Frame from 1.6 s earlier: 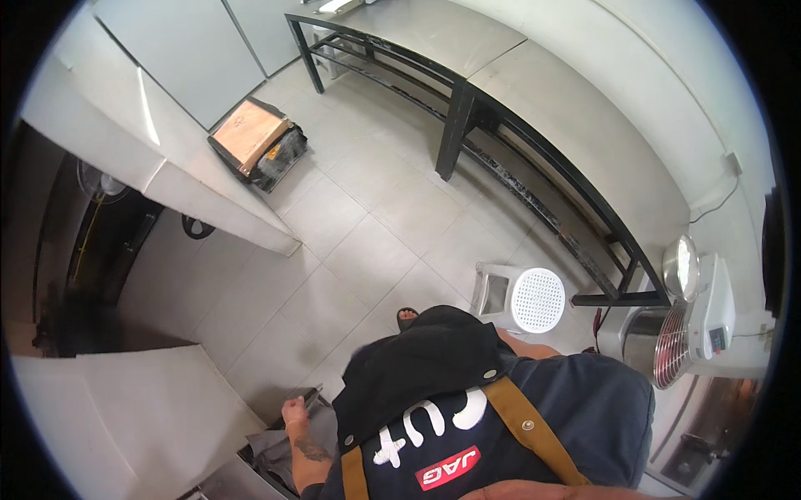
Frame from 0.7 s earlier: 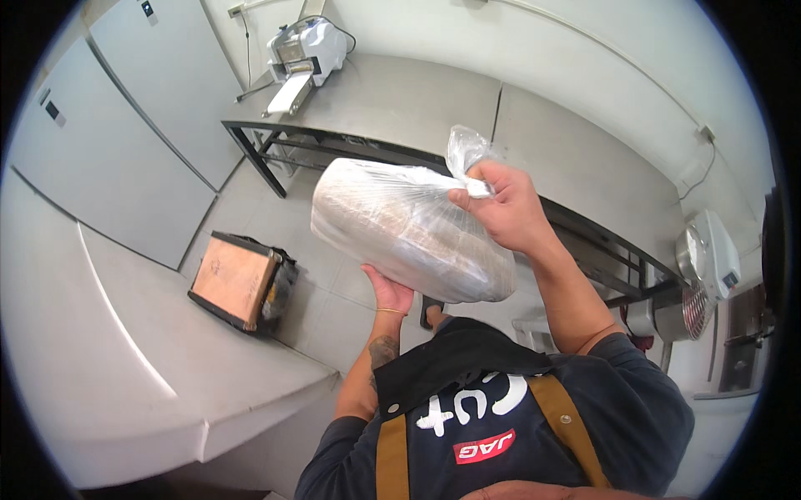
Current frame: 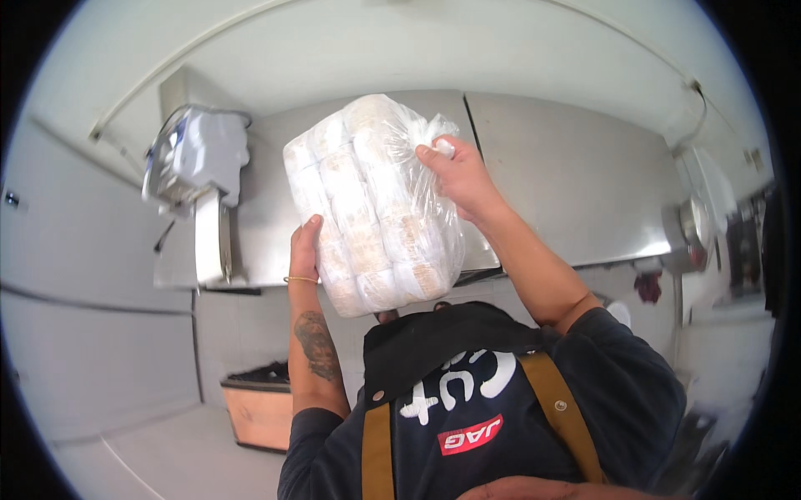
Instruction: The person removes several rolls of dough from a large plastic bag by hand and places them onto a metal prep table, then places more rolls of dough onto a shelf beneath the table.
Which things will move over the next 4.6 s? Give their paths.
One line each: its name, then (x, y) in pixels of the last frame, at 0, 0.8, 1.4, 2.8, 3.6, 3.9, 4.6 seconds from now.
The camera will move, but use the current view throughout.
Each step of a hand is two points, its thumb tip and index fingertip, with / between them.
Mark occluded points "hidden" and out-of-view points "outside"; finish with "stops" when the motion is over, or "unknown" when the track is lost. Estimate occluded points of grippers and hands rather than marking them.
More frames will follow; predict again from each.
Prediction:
large clear plastic bag of dough rolls: (373, 206) (399, 202) (409, 202) (396, 189) (397, 187) (399, 182) (399, 194)
left hand: (316, 218)/(328, 214) (370, 193)/(364, 176) (423, 261)/(422, 244) (406, 257)/(404, 253) (381, 265)/(382, 259) (365, 249)/(346, 249) (379, 272)/(367, 269)
right hand: (419, 150)/(414, 150) (462, 229)/(459, 233) (479, 253)/(486, 239) (422, 262)/(428, 251) (433, 249)/(436, 237) (454, 235)/(462, 218) (424, 224)/(422, 213)

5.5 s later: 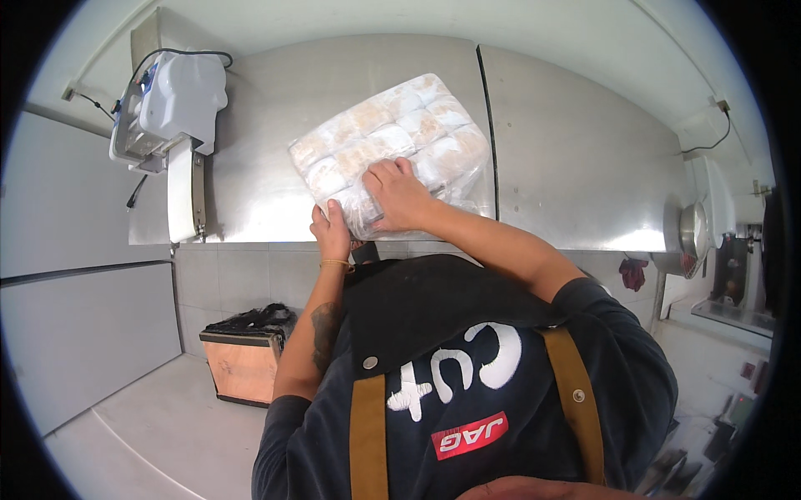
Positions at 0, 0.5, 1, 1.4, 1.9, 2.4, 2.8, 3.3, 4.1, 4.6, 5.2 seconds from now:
large clear plastic bag of dough rolls: (390, 152) (393, 151) (397, 150) (398, 145) (399, 147) (400, 147) (400, 146) (409, 140) (409, 140) (409, 140) (406, 148)
white wrapped dough roll: hidden hidden hidden (408, 194) (418, 210) (414, 211) (412, 209) (446, 170) (473, 222) (502, 221) (561, 178)
left hand: (333, 200)/(316, 206) (326, 174)/(315, 191) (394, 207)/(382, 179) (414, 222)/(388, 186) (412, 237)/(413, 199) (414, 199)/(402, 186) (401, 225)/(394, 185) (413, 209)/(420, 142) (452, 257)/(454, 204) (494, 208)/(493, 191) (425, 189)/(412, 154)
right hand: (376, 223)/(368, 178) (368, 228)/(367, 186) (401, 225)/(400, 177) (424, 213)/(427, 173) (433, 232)/(427, 185) (432, 237)/(431, 199) (431, 234)/(430, 191) (457, 213)/(468, 132) (493, 239)/(489, 191) (534, 218)/(526, 193) (561, 181)/(581, 154)

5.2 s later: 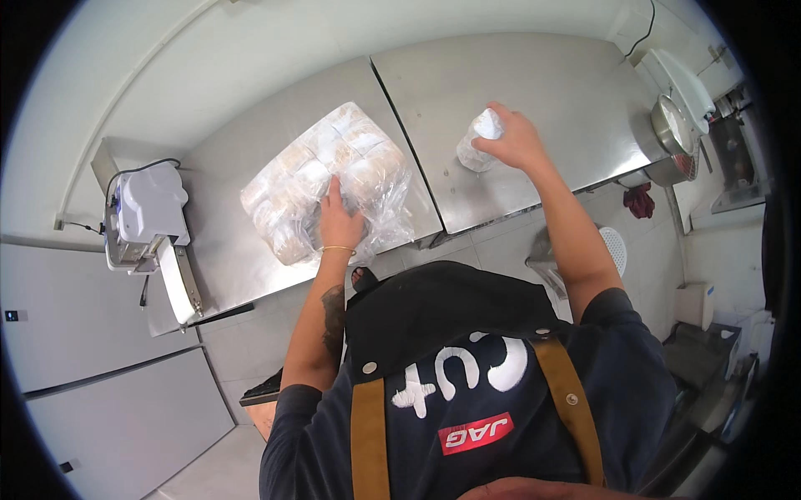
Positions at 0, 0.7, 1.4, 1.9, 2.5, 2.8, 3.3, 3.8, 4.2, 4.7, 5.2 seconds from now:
wrapped dough roll with tan end: hidden hidden (398, 191) (386, 211) (356, 236) (342, 249) (328, 261) (423, 201) (491, 190) (486, 177) (498, 171)
left hand: (361, 208)/(338, 183) (381, 197)/(344, 164) (390, 216)/(358, 174) (386, 236)/(354, 207) (350, 258)/(337, 223) (332, 286)/(326, 254) (323, 292)/(296, 254) (412, 228)/(390, 182) (482, 195)/(465, 176) (437, 203)/(433, 183) (302, 265)/(293, 260)
right hand: (480, 143)/(494, 106) (385, 146)/(400, 139) (394, 142)/(403, 153) (390, 172)/(406, 166) (349, 238)/(342, 208) (378, 241)/(374, 199) (346, 270)/(354, 230) (436, 203)/(450, 178) (498, 191)/(527, 176) (481, 201)/(497, 159) (506, 184)/(525, 145)

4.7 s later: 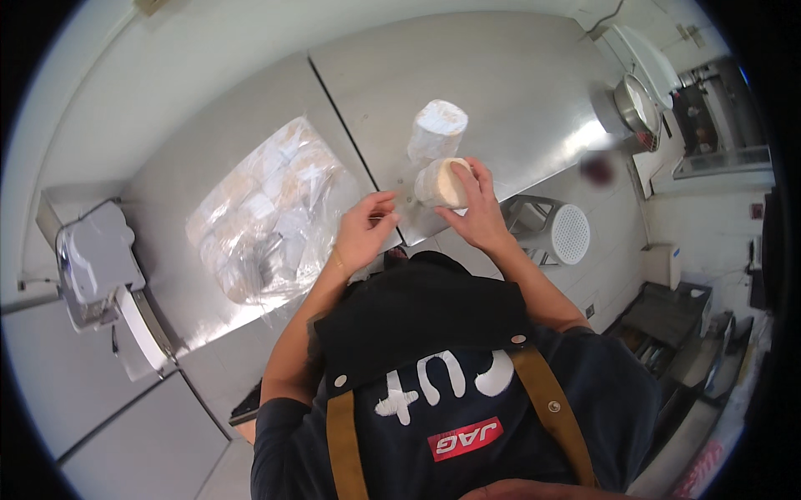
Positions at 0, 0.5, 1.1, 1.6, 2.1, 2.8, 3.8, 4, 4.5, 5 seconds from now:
large clear plastic bag of dough rolls: (267, 212) (267, 212) (274, 220) (274, 214) (279, 212) (278, 211) (274, 208) (279, 195) (279, 200) (274, 201)
wrapped dough roll with tan end: (444, 182) (458, 173) (452, 179) (446, 182) stops
short wrapped dough roll: (240, 278) (240, 278) (240, 278) (240, 278) (247, 285) (275, 284) (492, 236) (497, 175) (478, 157) (478, 157)
left hand: (393, 218)/(387, 195) (262, 302)/(252, 299) (277, 290)/(253, 278) (226, 289)/(228, 283) (243, 284)/(244, 274) (243, 280)/(249, 277) (293, 297)/(285, 279) (247, 261)/(247, 262) (305, 274)/(260, 247) (294, 233)/(290, 231)
right hand: (441, 209)/(456, 163) (467, 190)/(486, 144) (453, 195)/(476, 152) (286, 278)/(269, 256) (275, 300)/(259, 251) (307, 293)/(277, 272) (482, 243)/(512, 205) (485, 187)/(502, 152) (488, 208)/(504, 185) (393, 256)/(393, 219)

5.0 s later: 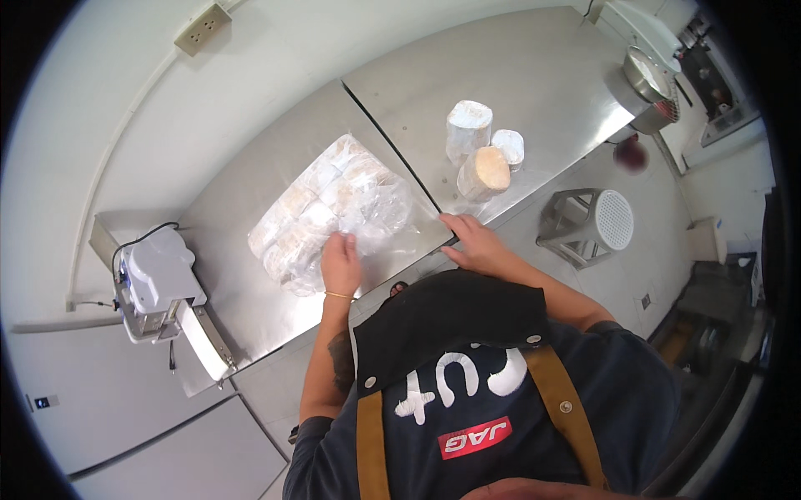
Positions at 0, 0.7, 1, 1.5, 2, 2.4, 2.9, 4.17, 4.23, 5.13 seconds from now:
large clear plastic bag of dough rolls: (330, 212) (318, 210) (339, 208) (343, 252) (436, 307) (480, 349) (397, 316) hidden hidden (358, 258)
left hand: (352, 240)/(348, 239) (314, 206)/(291, 174) (322, 202)/(314, 186) (330, 253)/(327, 243) (414, 328)/(414, 308) (460, 347)/(463, 343) (371, 299)/(378, 296) (419, 262)/(407, 253) (417, 265)/(402, 253) (379, 277)/(361, 270)
right hand: (447, 252)/(442, 216) (330, 197)/(345, 149) (359, 227)/(380, 222) (352, 234)/(370, 237) (451, 311)/(457, 285) (492, 342)/(490, 331) (388, 277)/(394, 267) (394, 303)/(395, 298) (400, 301)/(401, 297) (382, 270)/(377, 260)

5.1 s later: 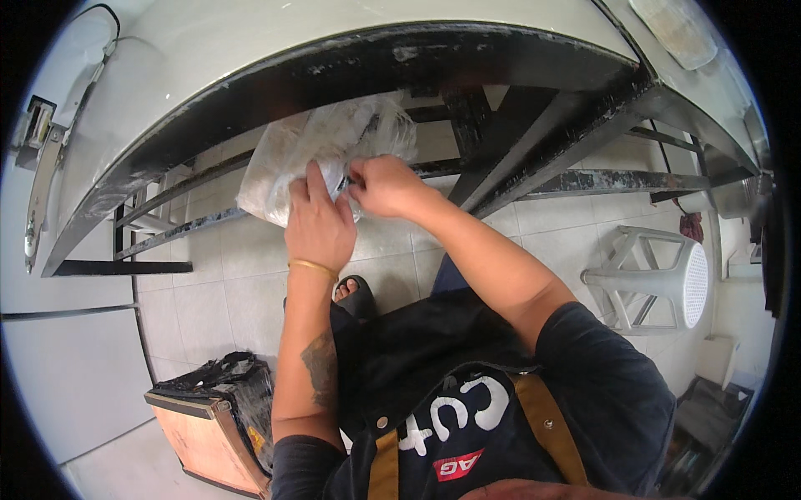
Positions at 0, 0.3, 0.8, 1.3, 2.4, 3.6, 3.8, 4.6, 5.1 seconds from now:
left hand: (344, 197)/(315, 168) (333, 146)/(320, 121) (275, 140)/(272, 142) (284, 178)/(255, 197) (267, 181)/(268, 181) (265, 174)/(256, 188) (271, 177)/(241, 190) (285, 161)/(279, 159) (275, 162)/(277, 157)
right hand: (356, 193)/(357, 175) (375, 142)/(373, 120) (333, 161)/(319, 139) (343, 171)/(345, 141) (333, 189)/(328, 170) (344, 223)/(345, 208) (352, 203)/(348, 186) (336, 194)/(332, 172) (326, 227)/(309, 192)

